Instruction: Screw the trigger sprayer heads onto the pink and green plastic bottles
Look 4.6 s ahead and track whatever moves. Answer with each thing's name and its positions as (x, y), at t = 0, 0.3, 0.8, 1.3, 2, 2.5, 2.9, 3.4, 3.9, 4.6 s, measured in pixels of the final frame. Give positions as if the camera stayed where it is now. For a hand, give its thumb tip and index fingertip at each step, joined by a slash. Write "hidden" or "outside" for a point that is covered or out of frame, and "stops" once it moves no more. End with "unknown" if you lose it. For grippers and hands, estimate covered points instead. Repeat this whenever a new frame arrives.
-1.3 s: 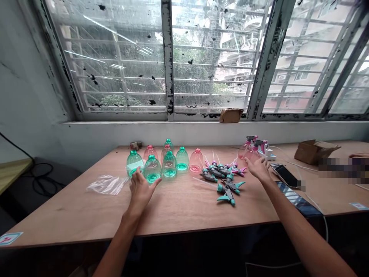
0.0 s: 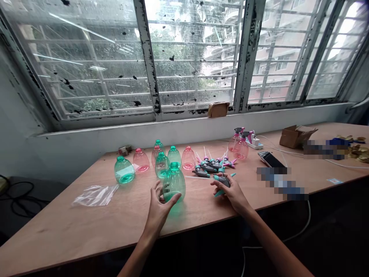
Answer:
green plastic bottle: (174, 185) (170, 188) (170, 191) (185, 199) (187, 199) stops
gray and teal trigger sprayer head: (222, 182) (228, 183) (228, 186) (217, 191) stops
left hand: (176, 193)/(163, 180) (165, 189)/(162, 182) (162, 189)/(163, 183) (177, 199)/(172, 184) (186, 214)/(178, 185) (188, 216)/(172, 182) (187, 213)/(172, 182) (185, 210)/(173, 184) (186, 212)/(178, 187) (187, 216)/(174, 183)
right hand: (215, 180)/(218, 177) (223, 179)/(222, 178) (222, 181)/(221, 181) (208, 194)/(208, 186) (207, 197)/(207, 192) stops

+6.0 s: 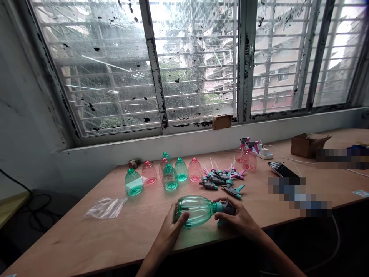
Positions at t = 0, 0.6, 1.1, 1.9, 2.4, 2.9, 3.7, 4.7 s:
left hand: (187, 209)/(188, 201) (196, 224)/(183, 194) (194, 220)/(184, 193) (195, 225)/(182, 192) stops
right hand: (215, 215)/(215, 203) (219, 207)/(218, 203) stops

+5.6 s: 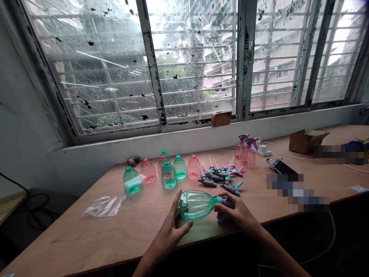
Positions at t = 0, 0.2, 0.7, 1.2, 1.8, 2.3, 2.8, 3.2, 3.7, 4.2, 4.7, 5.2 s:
left hand: (193, 220)/(181, 190) (191, 215)/(182, 191) (192, 217)/(183, 192) (192, 217)/(185, 194) (194, 220)/(189, 195) (192, 217)/(186, 192) (191, 216)/(184, 191) (193, 219)/(187, 195) (193, 221)/(184, 192) (194, 221)/(184, 191) stops

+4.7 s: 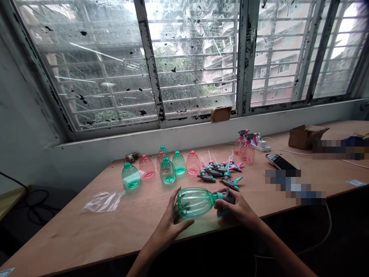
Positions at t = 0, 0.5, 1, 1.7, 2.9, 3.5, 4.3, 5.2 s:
green plastic bottle: (195, 202) (196, 201) (197, 202) (196, 202) (196, 202) (196, 202) (195, 202) (189, 223)
gray and teal trigger sprayer head: (228, 199) (228, 198) (229, 197) (228, 198) (227, 199) (227, 199) (227, 199) (225, 214)
left hand: (194, 219)/(183, 187) (194, 218)/(180, 185) (193, 218)/(182, 186) (192, 216)/(183, 187) (189, 210)/(183, 188) (190, 212)/(182, 187) (189, 213)/(179, 187) (179, 215)/(177, 203)
right hand: (217, 201)/(216, 196) (218, 199)/(217, 195) (219, 198)/(219, 194) (217, 201)/(217, 195) (216, 203)/(216, 197) (216, 202)/(215, 197) (216, 203)/(215, 200) (215, 204)/(216, 219)

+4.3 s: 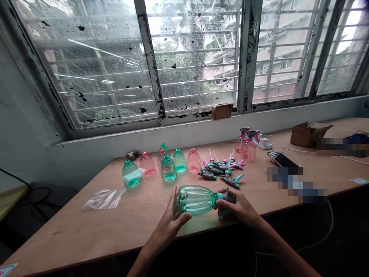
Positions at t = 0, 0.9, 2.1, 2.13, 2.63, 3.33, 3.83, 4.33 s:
green plastic bottle: (196, 200) (191, 222) (261, 156) (262, 156) (260, 153) stops
gray and teal trigger sprayer head: (228, 197) (227, 213) (272, 139) (273, 138) (265, 136) stops
green plastic bottle: (168, 168) (168, 168) (168, 168) (168, 168) (168, 168) (169, 170) (182, 200) (174, 196)
left hand: (190, 211)/(180, 185) (179, 212)/(177, 201) (197, 220)/(196, 205) (197, 221)/(197, 205) (198, 219)/(194, 200) (176, 171)/(166, 160) (189, 215)/(172, 189) (181, 208)/(164, 193)
right hand: (217, 200)/(216, 197) (216, 201)/(216, 217) unknown

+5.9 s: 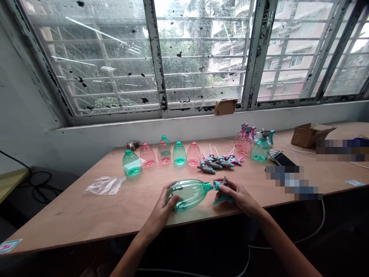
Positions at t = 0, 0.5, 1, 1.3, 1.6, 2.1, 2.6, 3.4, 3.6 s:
green plastic bottle: (189, 195) (193, 189) (195, 189) (193, 192) stops
left hand: (178, 193)/(180, 185) (189, 202)/(180, 176) (191, 204)/(178, 174) (191, 203)/(180, 175) (191, 205)/(177, 175) (190, 202)/(179, 176) (188, 200)/(181, 177) (188, 208)/(179, 176) (189, 205)/(182, 178)
right hand: (220, 186)/(214, 182) (216, 183)/(213, 183) (216, 188)/(216, 186) (213, 193)/(212, 189) stops

